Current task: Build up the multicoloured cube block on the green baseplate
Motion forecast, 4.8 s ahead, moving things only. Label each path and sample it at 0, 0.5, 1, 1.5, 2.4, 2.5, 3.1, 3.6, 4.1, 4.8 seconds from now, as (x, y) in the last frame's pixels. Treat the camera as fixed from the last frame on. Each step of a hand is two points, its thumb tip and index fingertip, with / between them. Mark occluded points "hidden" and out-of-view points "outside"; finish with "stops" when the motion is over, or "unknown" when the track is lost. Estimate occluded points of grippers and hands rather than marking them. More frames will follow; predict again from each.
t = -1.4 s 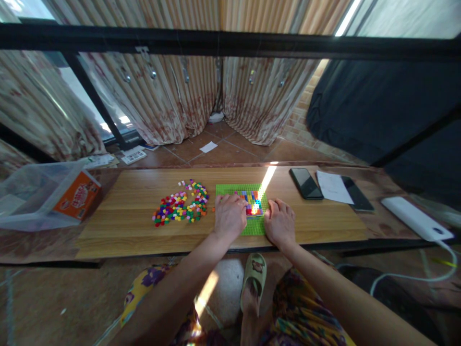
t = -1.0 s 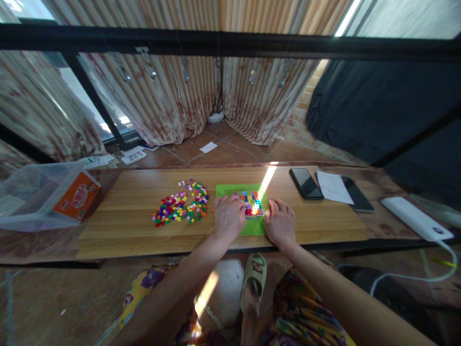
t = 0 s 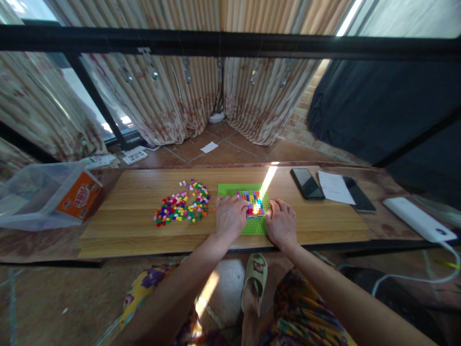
left hand: (247, 206)/(250, 209) (245, 208)/(247, 209) (247, 208)/(249, 209) (241, 205)/(242, 199) (244, 202)/(238, 195) (236, 196)/(232, 192) (193, 221)/(199, 218) (204, 215)/(208, 217) (225, 209)/(228, 209) (249, 209)/(251, 213)

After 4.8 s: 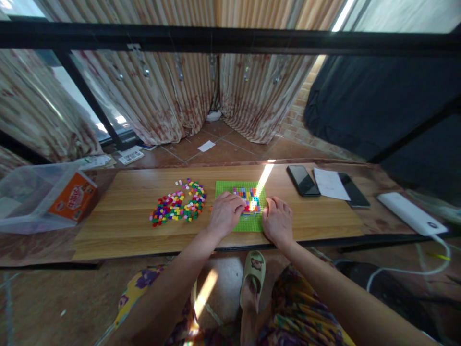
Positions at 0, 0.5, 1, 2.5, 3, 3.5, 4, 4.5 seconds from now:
left hand: (245, 207)/(247, 211) (243, 207)/(247, 210) (241, 210)/(248, 209) (200, 213)/(196, 210) (194, 213)/(197, 210) (208, 210)/(211, 207) (215, 204)/(219, 205) (240, 207)/(246, 204)

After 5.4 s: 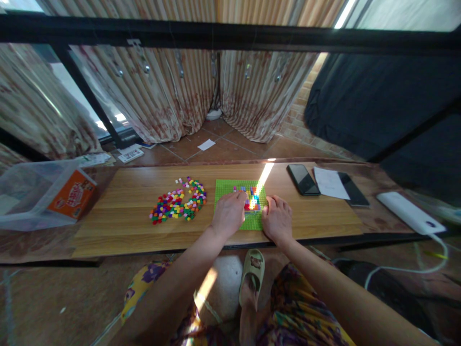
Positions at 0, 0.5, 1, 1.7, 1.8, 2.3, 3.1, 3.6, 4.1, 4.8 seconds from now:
left hand: (242, 204)/(245, 205) (237, 202)/(243, 205) (240, 204)/(244, 202) (238, 206)/(247, 201) (239, 204)/(245, 199) (240, 207)/(242, 197) (241, 204)/(236, 198) (217, 191)/(219, 193) (201, 204)/(205, 202) (229, 204)/(233, 205)

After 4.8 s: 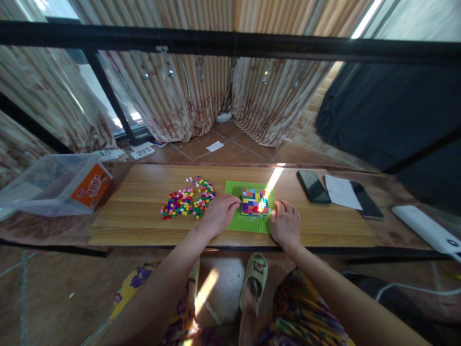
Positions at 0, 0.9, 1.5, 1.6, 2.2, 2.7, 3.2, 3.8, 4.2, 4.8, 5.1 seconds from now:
left hand: (239, 205)/(242, 206) (254, 208)/(254, 211) (252, 208)/(251, 207) (250, 208)/(247, 203) (232, 192)/(233, 193) (201, 210)/(204, 208) (212, 205)/(213, 208) (251, 210)/(248, 213) (251, 209)/(249, 213) (251, 211)/(252, 214) (244, 206)/(247, 201)

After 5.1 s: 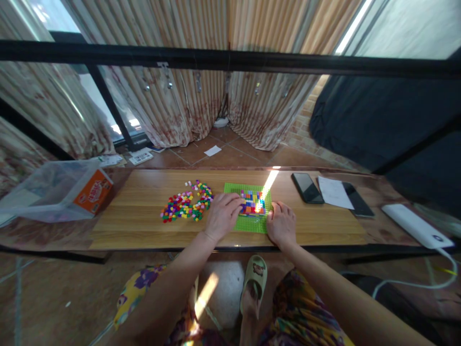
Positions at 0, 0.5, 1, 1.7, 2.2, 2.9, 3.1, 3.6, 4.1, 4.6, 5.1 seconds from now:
left hand: (241, 207)/(244, 203) (193, 211)/(199, 211) (198, 219)/(200, 220) (241, 212)/(245, 213) (245, 212)/(248, 209) (244, 212)/(251, 204) (243, 213)/(250, 201) (196, 208)/(199, 209) (202, 214)/(201, 211) (203, 210)/(202, 212) (200, 213)/(200, 213)

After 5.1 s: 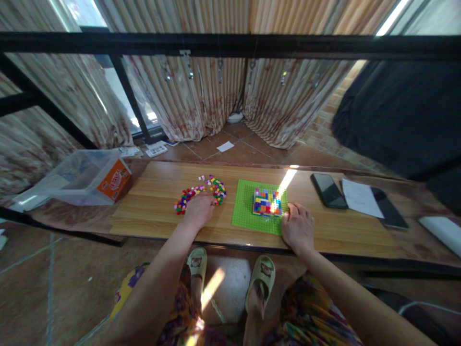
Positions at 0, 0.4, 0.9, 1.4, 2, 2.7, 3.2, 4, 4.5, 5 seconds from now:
left hand: (212, 207)/(213, 208) (238, 202)/(240, 204) (254, 209)/(260, 203) (256, 211)/(259, 194) (256, 204)/(255, 196) (256, 205)/(254, 198) (228, 174)/(227, 173) (174, 156)/(173, 157) (164, 159)/(165, 160) (181, 164)/(181, 163)
right hand: (287, 214)/(287, 206) (287, 213)/(287, 206) (287, 213)/(288, 206) (287, 213)/(287, 206) (287, 212)/(287, 206) (287, 213)/(287, 206) (286, 214)/(286, 206) (227, 194)/(221, 195) (204, 195)/(200, 194) (214, 190)/(209, 188)

